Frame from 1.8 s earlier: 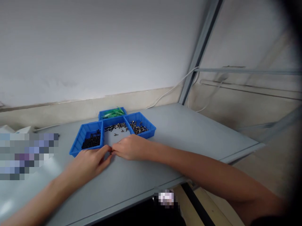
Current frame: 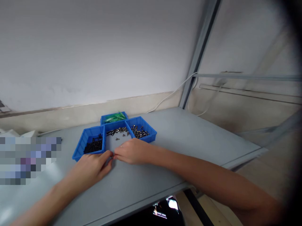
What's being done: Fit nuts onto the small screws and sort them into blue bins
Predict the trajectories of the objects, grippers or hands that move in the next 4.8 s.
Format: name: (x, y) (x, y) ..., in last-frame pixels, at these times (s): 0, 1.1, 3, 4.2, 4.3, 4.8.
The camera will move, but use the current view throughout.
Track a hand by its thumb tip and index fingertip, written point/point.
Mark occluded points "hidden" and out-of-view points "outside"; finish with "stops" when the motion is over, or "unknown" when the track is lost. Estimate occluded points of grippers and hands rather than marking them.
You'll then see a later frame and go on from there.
small metal screw with nut: (113, 157) (113, 156) hidden (118, 151) (120, 148) (118, 152)
left hand: (111, 162)/(109, 162) (111, 160)/(110, 159) (118, 154)/(114, 156) (116, 175)/(111, 179) (116, 172)/(113, 176) (116, 165)/(112, 167)

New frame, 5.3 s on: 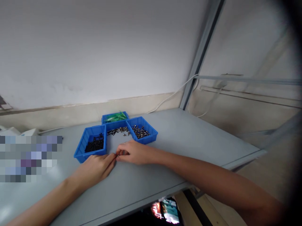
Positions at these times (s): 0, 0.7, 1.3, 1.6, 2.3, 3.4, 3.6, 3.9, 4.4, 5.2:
left hand: (114, 162)/(113, 163) (113, 161)/(112, 164) (113, 162)/(112, 164) (115, 162)/(113, 162) (115, 162)/(117, 159) (115, 164)/(116, 161) (115, 164)/(116, 162) stops
right hand: (118, 159)/(117, 158) (117, 157)/(119, 159) (119, 160)/(122, 159) (119, 157)/(120, 159) (119, 158)/(120, 160) (120, 160)/(120, 162) (120, 160)/(120, 162) (120, 160)/(121, 162) stops

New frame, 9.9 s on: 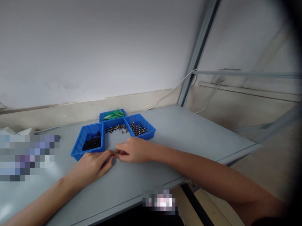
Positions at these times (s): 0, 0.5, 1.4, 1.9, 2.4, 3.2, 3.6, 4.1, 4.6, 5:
left hand: (112, 159)/(113, 158) (112, 164)/(115, 161) (112, 160)/(111, 162) (112, 161)/(109, 163) (113, 161)/(108, 164) (113, 162)/(109, 164) (113, 162)/(108, 165) (113, 160)/(110, 162) (113, 160)/(113, 157) (113, 161)/(113, 159)

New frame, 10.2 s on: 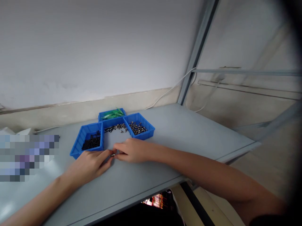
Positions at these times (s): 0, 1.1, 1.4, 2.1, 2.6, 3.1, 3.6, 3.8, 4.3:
right hand: (117, 156)/(117, 155) (117, 155)/(117, 155) (117, 156)/(117, 156) (117, 155)/(117, 156) (117, 156)/(117, 156) (117, 155)/(117, 156) (116, 151)/(119, 157) (116, 150)/(120, 156) (113, 156)/(116, 154)

